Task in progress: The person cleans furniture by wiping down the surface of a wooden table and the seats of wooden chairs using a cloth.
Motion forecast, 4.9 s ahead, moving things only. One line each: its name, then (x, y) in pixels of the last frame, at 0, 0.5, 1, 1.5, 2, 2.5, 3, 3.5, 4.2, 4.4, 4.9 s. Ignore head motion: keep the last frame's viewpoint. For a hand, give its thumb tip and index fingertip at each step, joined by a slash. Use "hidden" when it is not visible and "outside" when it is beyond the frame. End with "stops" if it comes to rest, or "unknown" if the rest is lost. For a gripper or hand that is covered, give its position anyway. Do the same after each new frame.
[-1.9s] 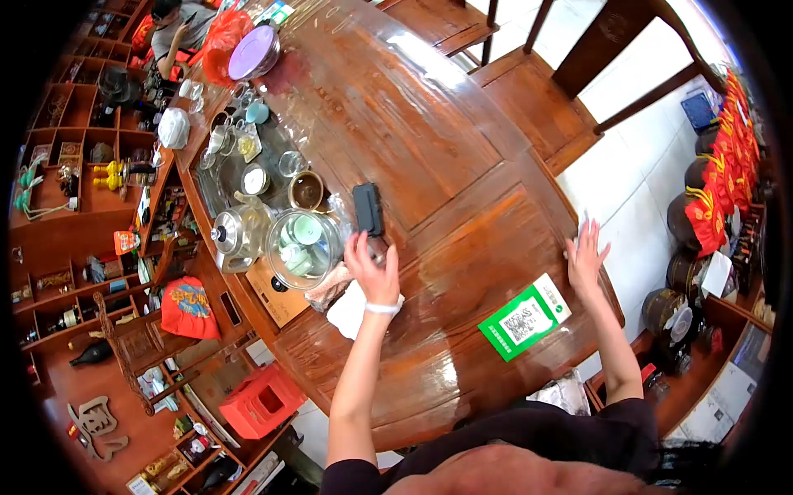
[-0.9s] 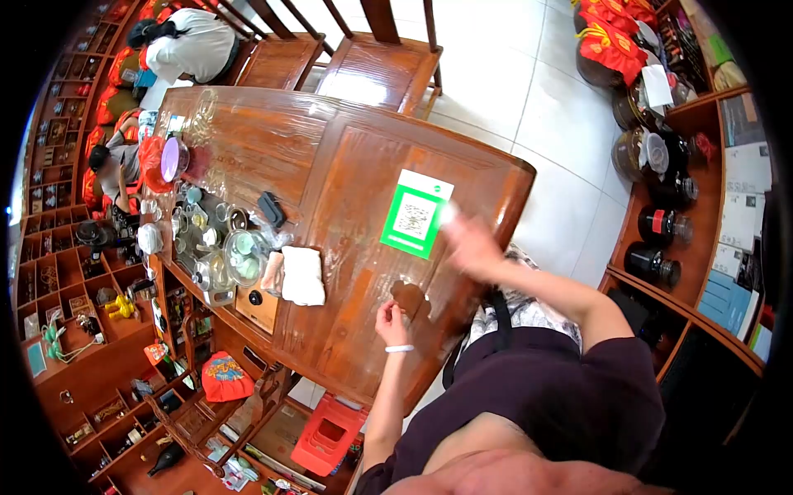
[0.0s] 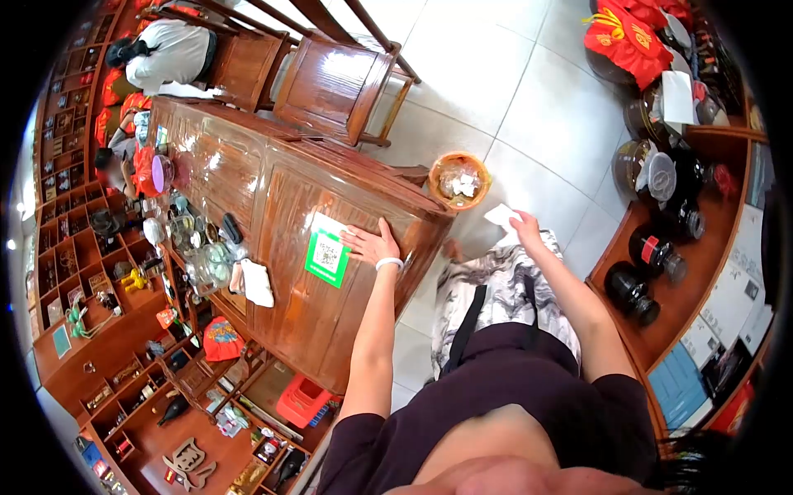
white wiping tissue: (502, 217) (425, 193) (399, 178) (256, 125) (363, 198) (189, 123) (307, 186) (202, 143) (187, 182) (175, 171) (182, 162)
left hand: (381, 218)/(346, 226) (382, 221)/(344, 227) (385, 223)/(345, 227) (378, 223)/(346, 228) (290, 221)/(287, 226) (265, 203)/(257, 218) (265, 210)/(262, 219) (230, 192)/(221, 202) unknown
right hand: (512, 215)/(517, 207) (425, 200)/(424, 202) (398, 181)/(400, 178) (250, 121)/(254, 128) (359, 188)/(366, 196) (191, 119)/(190, 119) (304, 173)/(310, 180) (204, 132)/(205, 132) (194, 181)/(187, 185) (178, 181)/(176, 176) (189, 168)/(185, 170)

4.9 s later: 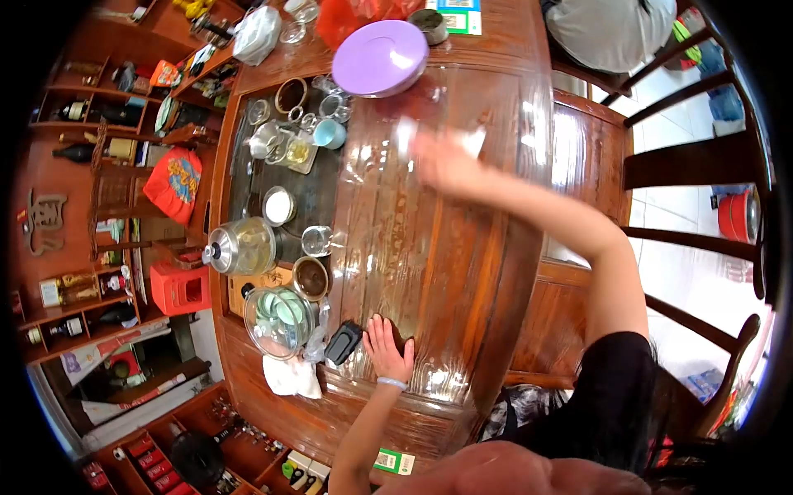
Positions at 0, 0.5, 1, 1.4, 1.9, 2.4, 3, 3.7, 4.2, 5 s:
white wiping tissue: (428, 139) (528, 77) (556, 303) (601, 274) (501, 333) (577, 271) (583, 301) (512, 371) (614, 296) (594, 316)
right hand: (418, 170)/(409, 153) (512, 103)/(512, 87) (573, 313)/(569, 307) (603, 280)/(604, 273) (501, 340)/(495, 336) (577, 277)/(575, 274) (586, 296)/(584, 292) (520, 369)/(516, 366) (610, 298)/(612, 294) (580, 327)/(586, 320)

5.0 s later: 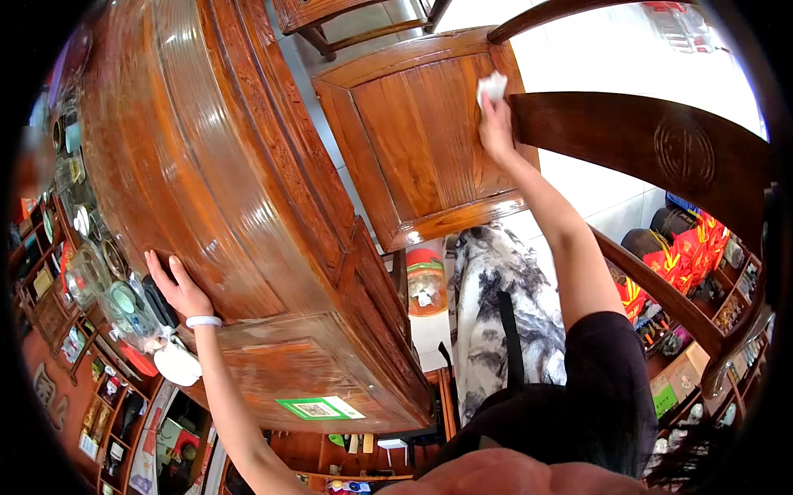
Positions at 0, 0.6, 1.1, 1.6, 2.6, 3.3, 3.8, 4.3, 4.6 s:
white wiping tissue: (492, 88) (542, 156) (485, 210) (506, 179) (477, 210) (514, 150) (429, 272) (460, 149) (442, 145)
right hand: (481, 113)/(483, 99) (531, 167)/(536, 150) (491, 202)/(489, 204) (511, 188)/(516, 171) (495, 206)/(485, 204) (482, 167)/(499, 148) (436, 261)/(435, 258) (485, 170)/(482, 167) (478, 157)/(468, 146)

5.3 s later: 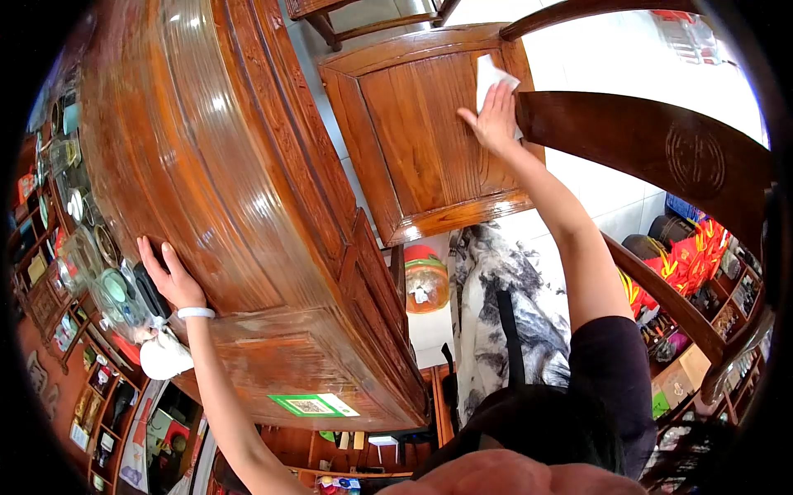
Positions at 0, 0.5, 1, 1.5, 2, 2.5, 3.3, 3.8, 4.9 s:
white wiping tissue: (493, 80) (498, 49) (347, 74) (430, 266) (392, 200) (400, 47) (479, 47) (530, 152) (492, 131)
right hand: (458, 110)/(498, 83) (459, 65)/(500, 43) (338, 119)/(331, 77) (433, 258)/(421, 256) (401, 216)/(387, 206) (395, 65)/(394, 47) (463, 55)/(464, 43) (521, 172)/(530, 154) (471, 153)/(489, 130)

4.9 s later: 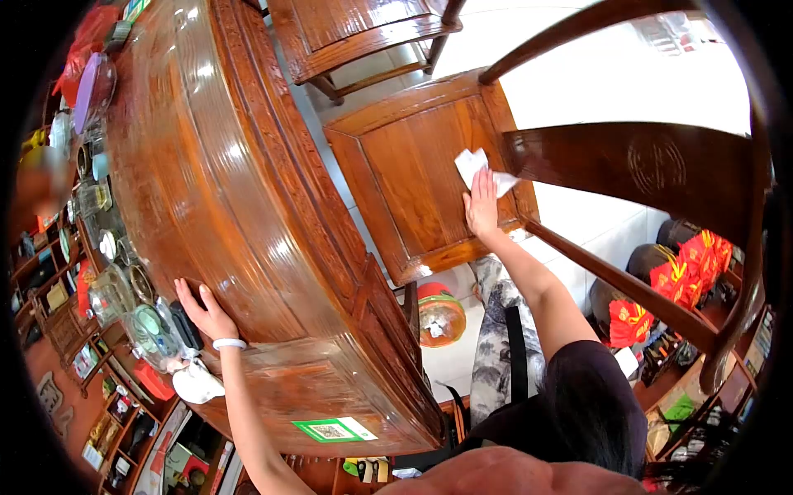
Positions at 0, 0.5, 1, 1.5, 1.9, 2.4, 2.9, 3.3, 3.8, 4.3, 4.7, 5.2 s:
white wiping tissue: (481, 173) (396, 124) outside outside outside (299, 58) outside outside outside (344, 159) (306, 159) outside
left hand: (199, 288)/(181, 280) (198, 244)/(170, 227) (223, 36)/(218, 6) (222, 38)/(216, 18) (220, 44)/(217, 22) (220, 45)/(217, 23) unknown
right hand: (465, 195)/(478, 172) (406, 141)/(393, 129) outside (305, 12)/(307, 1) outside (312, 71)/(293, 61) outside outside (397, 6)/outside (361, 150)/(348, 145) (333, 152)/(310, 142) outside

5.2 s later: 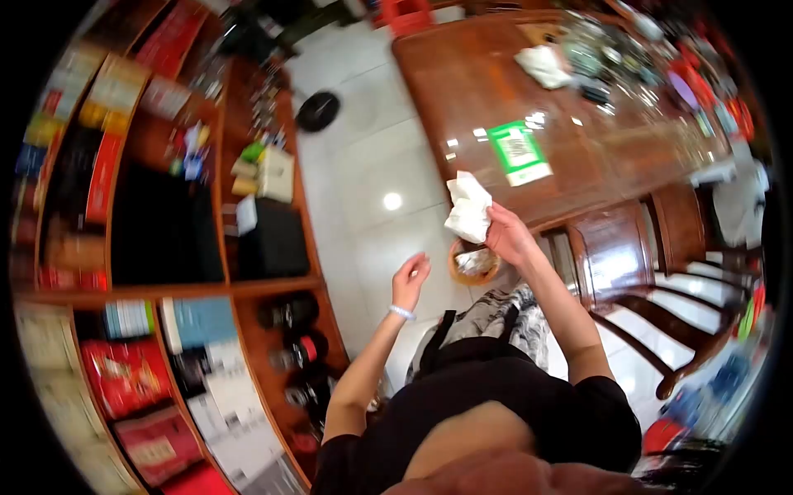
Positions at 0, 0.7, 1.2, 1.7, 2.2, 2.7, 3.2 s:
white wiping tissue: (468, 207) (300, 242) (293, 125) (294, 56) (334, 17) outside (468, 17)
left hand: (425, 267)/(424, 258) (278, 251)/(279, 247) (286, 129)/(295, 122) (282, 55)/(288, 57) (330, 20)/(334, 21) outside outside
right hand: (489, 206)/(472, 197) (314, 229)/(319, 218) (303, 131)/(294, 132) (286, 53)/(285, 55) (341, 6)/(348, 2) outside (468, 15)/(474, 20)

